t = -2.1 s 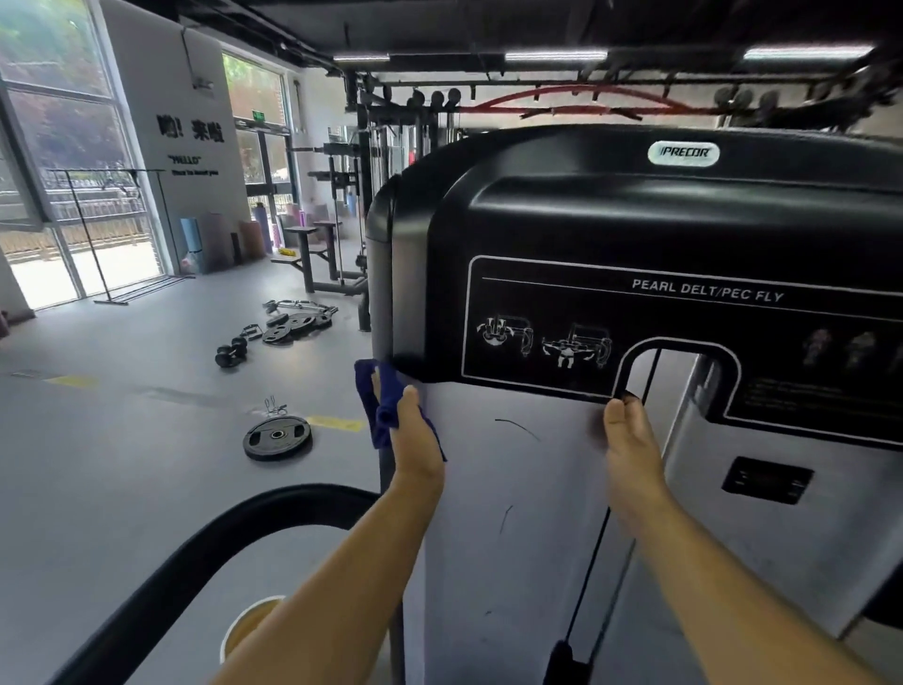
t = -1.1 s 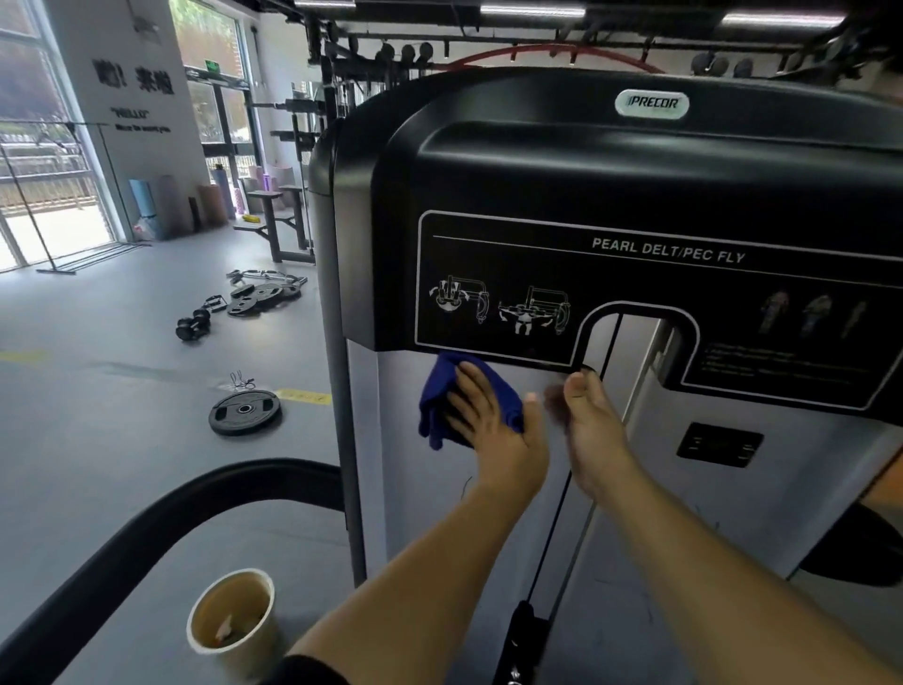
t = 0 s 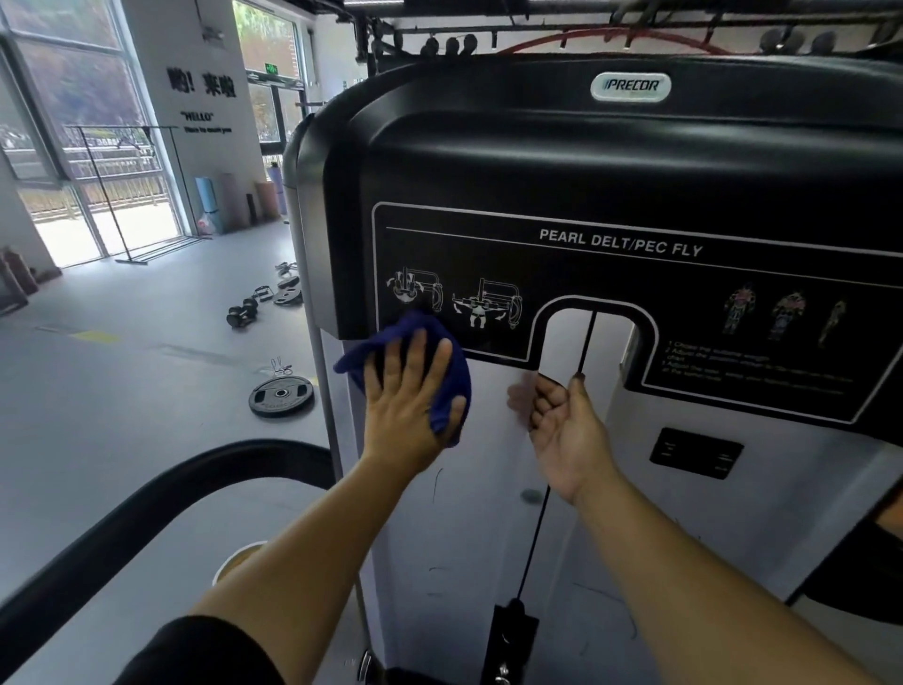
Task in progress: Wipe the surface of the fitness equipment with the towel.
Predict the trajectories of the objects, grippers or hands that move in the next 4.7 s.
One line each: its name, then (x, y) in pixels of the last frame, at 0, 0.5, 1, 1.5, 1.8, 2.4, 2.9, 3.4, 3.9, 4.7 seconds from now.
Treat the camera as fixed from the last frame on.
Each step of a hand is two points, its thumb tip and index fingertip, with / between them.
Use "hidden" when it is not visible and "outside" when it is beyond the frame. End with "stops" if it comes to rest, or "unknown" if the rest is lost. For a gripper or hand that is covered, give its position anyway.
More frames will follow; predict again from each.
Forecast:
blue towel: (412, 364) (472, 390) (435, 392) (441, 394) (392, 383) (486, 390) (372, 380) (337, 383) (352, 429) (469, 445)
left hand: (455, 398)/(434, 339) (519, 420)/(485, 361) (479, 373)/(412, 359) (462, 445)/(475, 385) (435, 389)/(383, 352) (531, 447)/(520, 376) (386, 425)/(403, 371) (366, 381)/(313, 352) (370, 422)/(322, 413) (520, 480)/(498, 426)
right hand: (577, 380)/(524, 380) (581, 375)/(526, 380) (582, 381)/(526, 382) (588, 382)/(526, 382) (587, 383)/(525, 384) (599, 388)/(529, 385) (592, 387)/(533, 385) (577, 398)/(535, 397) (567, 403)/(531, 404) (564, 423)/(522, 422)

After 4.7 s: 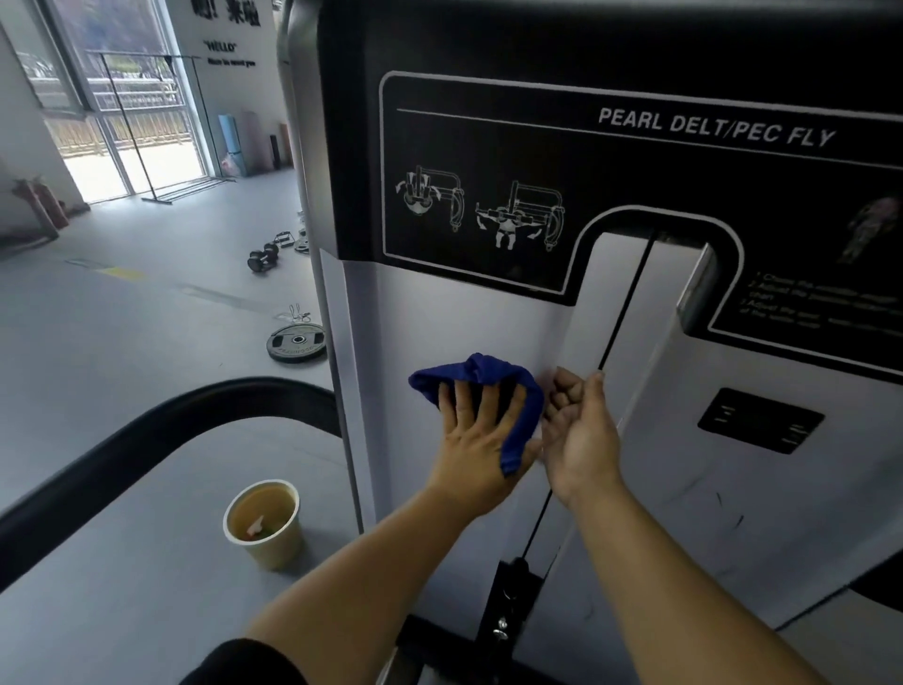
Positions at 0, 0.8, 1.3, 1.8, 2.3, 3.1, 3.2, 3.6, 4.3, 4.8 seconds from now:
blue towel: (483, 395) (506, 385) (494, 415) (487, 396) (360, 378) (365, 442) (374, 446) (481, 454) (441, 417) (488, 469)
left hand: (538, 438)/(518, 376) (543, 424)/(545, 375) (534, 457)/(534, 413) (510, 427)/(517, 391) (384, 393)/(367, 355) (402, 449)/(361, 424) (417, 447)/(373, 434) (512, 492)/(510, 456) (487, 447)/(470, 400) (519, 502)/(521, 469)
right hand: (595, 378)/(546, 374) (588, 424)/(536, 413) (562, 448)/(520, 446) (567, 448)/(527, 433) (555, 443)/(521, 434) (535, 457)/(519, 454) (535, 457)/(519, 454) (531, 464)/(516, 451) (543, 467)/(520, 456) (567, 483)/(524, 455)

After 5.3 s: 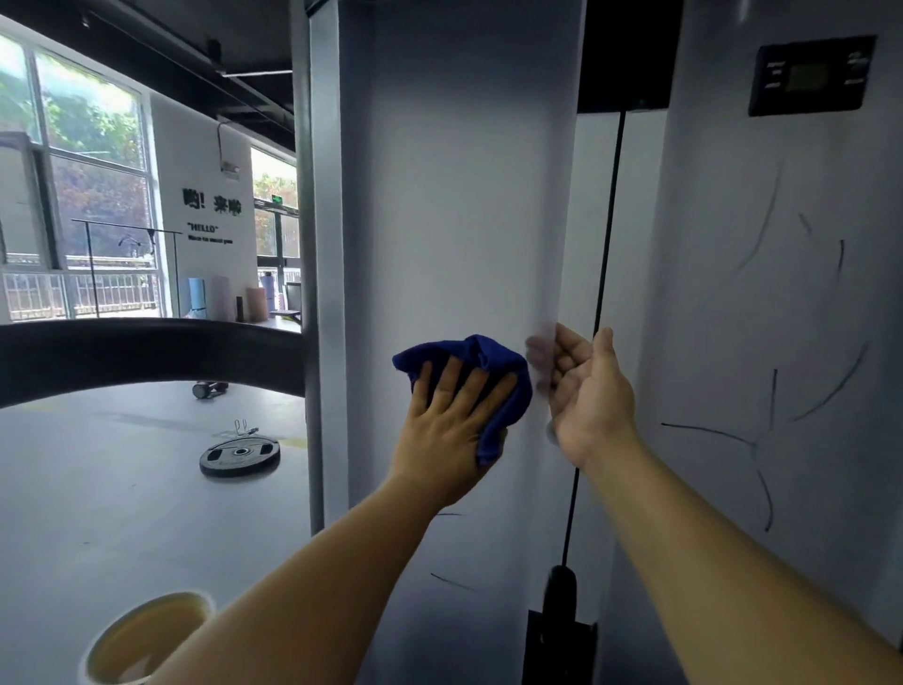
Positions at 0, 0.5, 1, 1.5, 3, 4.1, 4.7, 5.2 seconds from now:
blue towel: (468, 381) (379, 368) (341, 413) (372, 431) (399, 453) (361, 503) (482, 518) (478, 497)
left hand: (498, 432)/(503, 374) (407, 405)/(408, 356) (379, 442)/(361, 386) (423, 458)/(390, 404) (411, 494)/(425, 446) (412, 521)/(378, 476) (519, 581)/(519, 509) (521, 551)/(517, 484)
right hand: (608, 335)/(550, 330) (607, 363)/(553, 357) (591, 375)/(546, 369) (585, 386)/(542, 384) (561, 476)/(543, 459) (539, 522)/(542, 487) (561, 520)/(541, 497) (564, 526)/(541, 505)

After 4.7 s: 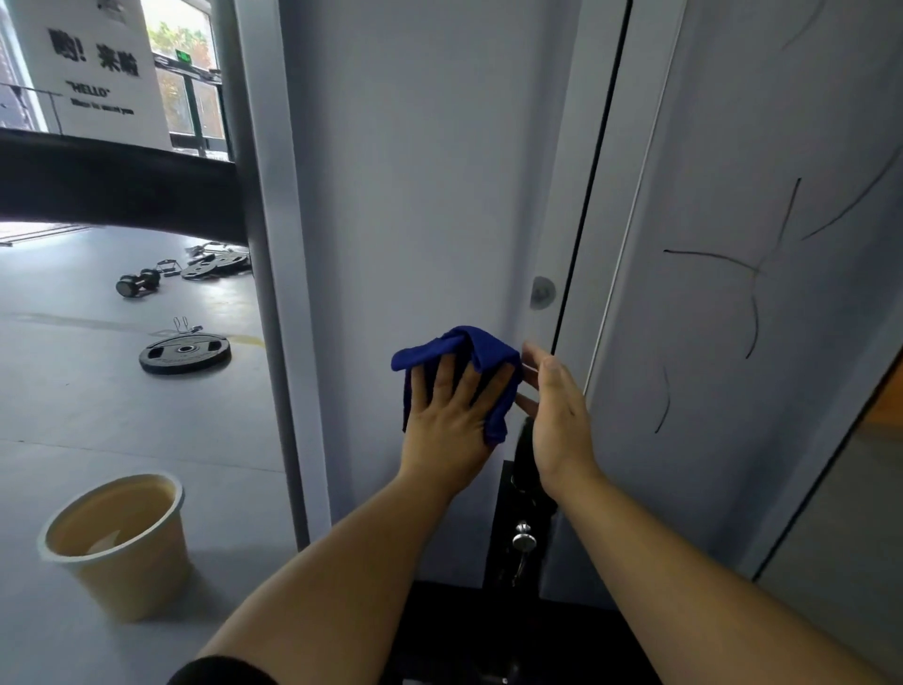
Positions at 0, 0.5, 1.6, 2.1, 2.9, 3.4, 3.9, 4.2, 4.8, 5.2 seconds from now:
blue towel: (460, 370) (456, 349) (330, 409) (338, 430) (371, 445) (410, 377) (451, 449) (457, 457) (322, 449) (328, 499)
left hand: (496, 427)/(500, 356) (500, 398)/(498, 333) (358, 449)/(356, 396) (377, 453)/(353, 407) (413, 469)/(387, 426) (454, 410)/(431, 359) (480, 500)/(482, 437) (473, 506)/(482, 451) (367, 481)/(336, 428) (378, 504)/(313, 485)
right hand: (546, 361)/(524, 343) (548, 367)/(524, 351) (526, 433)/(522, 401) (535, 432)/(516, 404) (541, 430)/(517, 407) (545, 425)/(517, 405) (541, 430)/(518, 405) (544, 429)/(522, 402) (534, 440)/(521, 411) (538, 444)/(519, 415)

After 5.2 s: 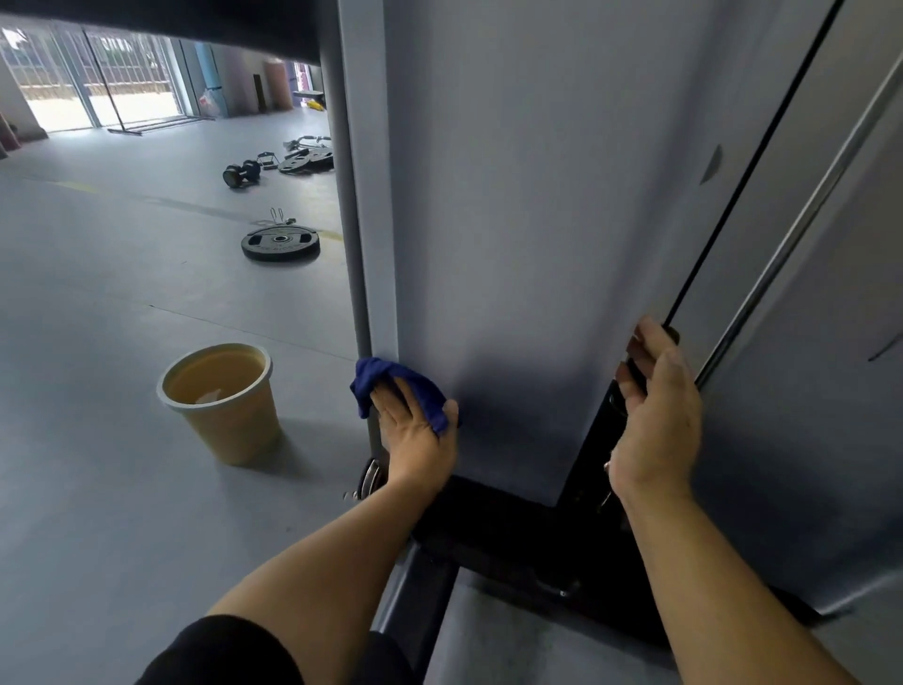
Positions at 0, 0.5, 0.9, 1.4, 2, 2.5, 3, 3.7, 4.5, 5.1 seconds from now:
blue towel: (401, 387) (518, 408) (534, 419) (518, 444) (402, 391) (394, 433) (478, 466) (568, 456) (677, 395) outside
left hand: (453, 401)/(386, 370) (588, 426)/(522, 389) (586, 478)/(582, 416) (539, 502)/(554, 448) (424, 444)/(416, 380) (429, 436)/(377, 418) (519, 456)/(465, 465) (553, 394)/(589, 419) (685, 275)/(725, 310) outside
right hand: (670, 357)/(648, 318) (656, 370)/(638, 335) (644, 380)/(627, 347) (609, 408)/(614, 371) (591, 415)/(612, 381) (597, 418)/(605, 382) (605, 422)/(606, 385) (665, 412)/(624, 377) (817, 355)/(808, 311) outside

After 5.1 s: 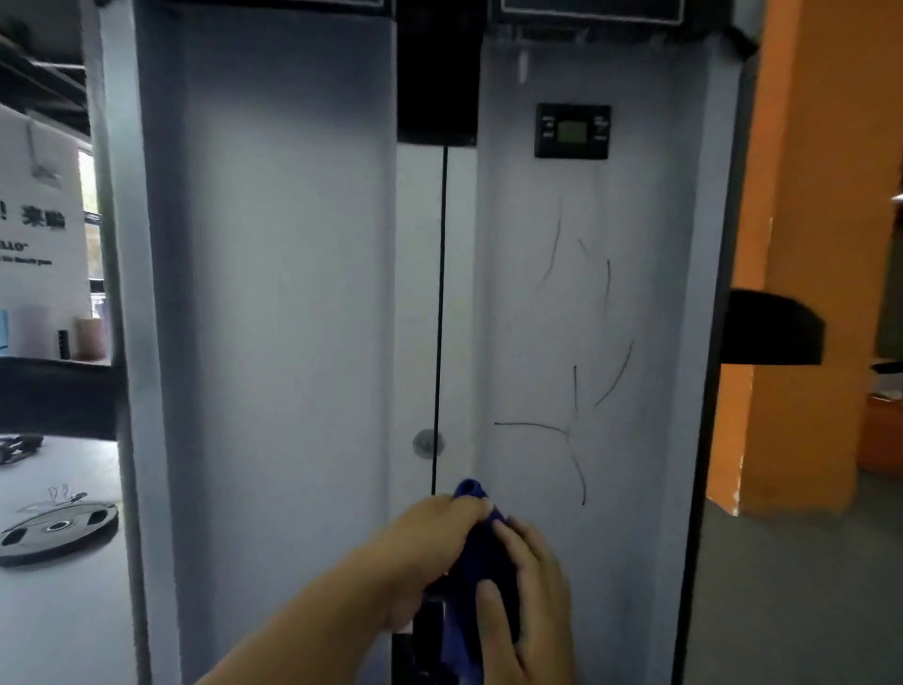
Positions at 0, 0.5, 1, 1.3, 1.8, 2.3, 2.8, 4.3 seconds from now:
blue towel: (477, 565) (556, 365) (656, 113) (554, 104) (524, 98) (583, 74) (630, 100) (609, 176)
left hand: (493, 507)/(499, 536) (585, 321)/(575, 363) (489, 221)/(475, 193) (494, 219)/(507, 226) (483, 220)/(502, 235) (489, 235)/(504, 248) (487, 246)/(502, 257) (477, 250)/(502, 266)

